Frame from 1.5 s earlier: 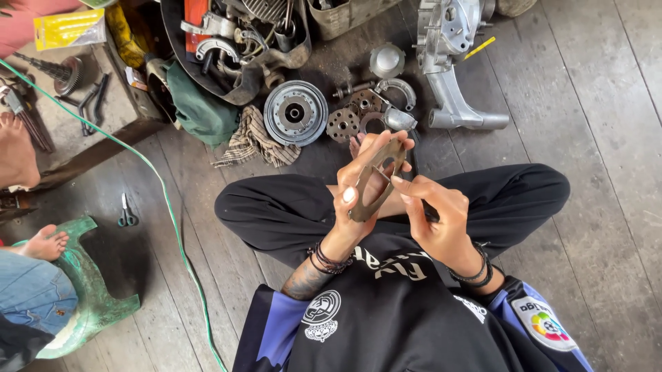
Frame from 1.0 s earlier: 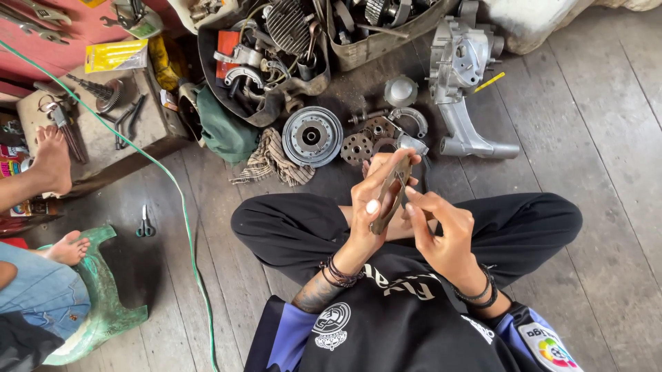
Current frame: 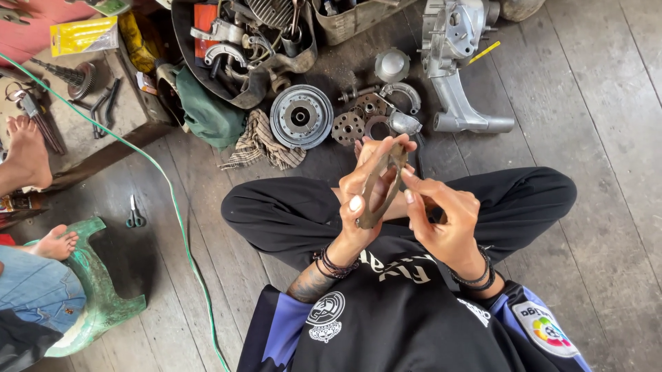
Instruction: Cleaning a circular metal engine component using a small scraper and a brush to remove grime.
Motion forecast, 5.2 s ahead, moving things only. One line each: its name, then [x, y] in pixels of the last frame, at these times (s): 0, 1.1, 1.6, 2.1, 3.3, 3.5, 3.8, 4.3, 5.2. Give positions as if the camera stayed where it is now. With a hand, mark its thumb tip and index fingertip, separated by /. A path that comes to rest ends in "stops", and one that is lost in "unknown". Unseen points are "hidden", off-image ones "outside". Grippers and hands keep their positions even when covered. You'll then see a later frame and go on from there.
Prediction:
flat metal ring plate: [382, 186] [376, 188] [381, 194] [378, 191] [377, 196] [375, 196] [373, 196] [375, 193] [377, 202]
small thin metal scraper: [399, 168] [392, 176] [400, 172] [398, 168] [397, 173] [392, 179] [389, 181] [389, 185] [393, 188]
left hand: [360, 201]/[394, 133] [358, 204]/[391, 133] [365, 214]/[393, 139] [361, 212]/[390, 138] [359, 222]/[387, 147] [356, 220]/[385, 146] [354, 221]/[383, 145] [359, 217]/[380, 145] [361, 229]/[385, 151]
right hand: [412, 189]/[400, 178] [405, 192]/[396, 182] [410, 192]/[401, 180] [408, 188]/[400, 177] [406, 193]/[397, 181] [402, 198]/[394, 189] [401, 200]/[393, 191] [399, 200]/[390, 190] [401, 203]/[393, 194]

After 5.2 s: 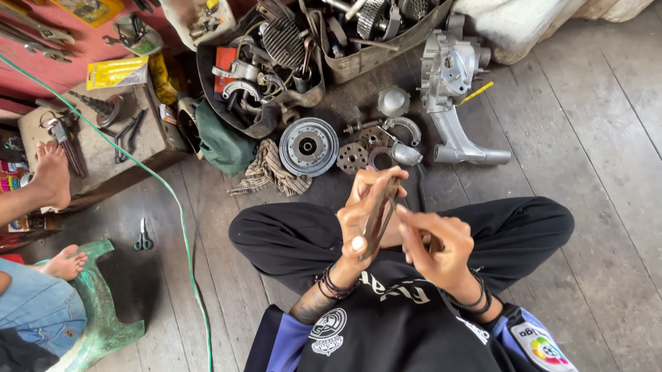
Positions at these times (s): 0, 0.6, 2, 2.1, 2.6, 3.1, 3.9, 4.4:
small thin metal scraper: [395, 206] [393, 199] [396, 203] [390, 217] [395, 212] [396, 206] [392, 226] [386, 228]
right hand: [402, 220]/[395, 211] [400, 220]/[395, 209] [401, 225]/[396, 215] [400, 227]/[395, 218] [403, 225]/[399, 214] [403, 225]/[398, 216] [404, 235]/[396, 227] [403, 233]/[401, 232]

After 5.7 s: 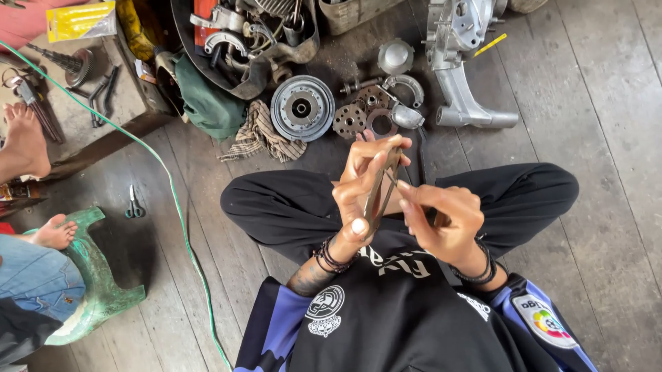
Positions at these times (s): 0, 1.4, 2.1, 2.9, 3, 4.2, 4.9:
flat metal ring plate: [382, 190] [382, 191] [385, 185] [387, 189] [386, 194] [375, 190] [327, 174]
small thin metal scraper: [393, 180] [396, 196] [396, 202] [400, 185] [401, 202] [373, 214] [400, 151]
left hand: [364, 224]/[384, 154] [364, 219]/[385, 147] [368, 220]/[393, 146] [374, 222]/[396, 150] [373, 222]/[394, 151] [358, 210]/[392, 140] [298, 182]/[317, 118]
right hand: [402, 200]/[396, 193] [404, 204]/[398, 208] [404, 204]/[398, 203] [407, 202]/[401, 194] [404, 209]/[400, 207] [388, 220]/[383, 217] [400, 165]/[396, 163]

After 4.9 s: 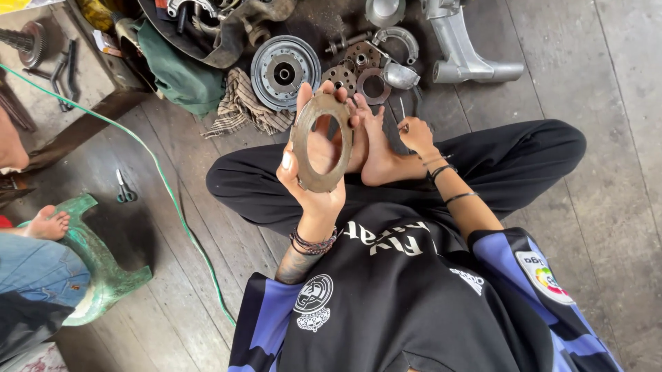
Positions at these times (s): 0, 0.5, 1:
right hand: [404, 128]/[399, 126] [398, 137]/[394, 126] [393, 139]/[389, 132]

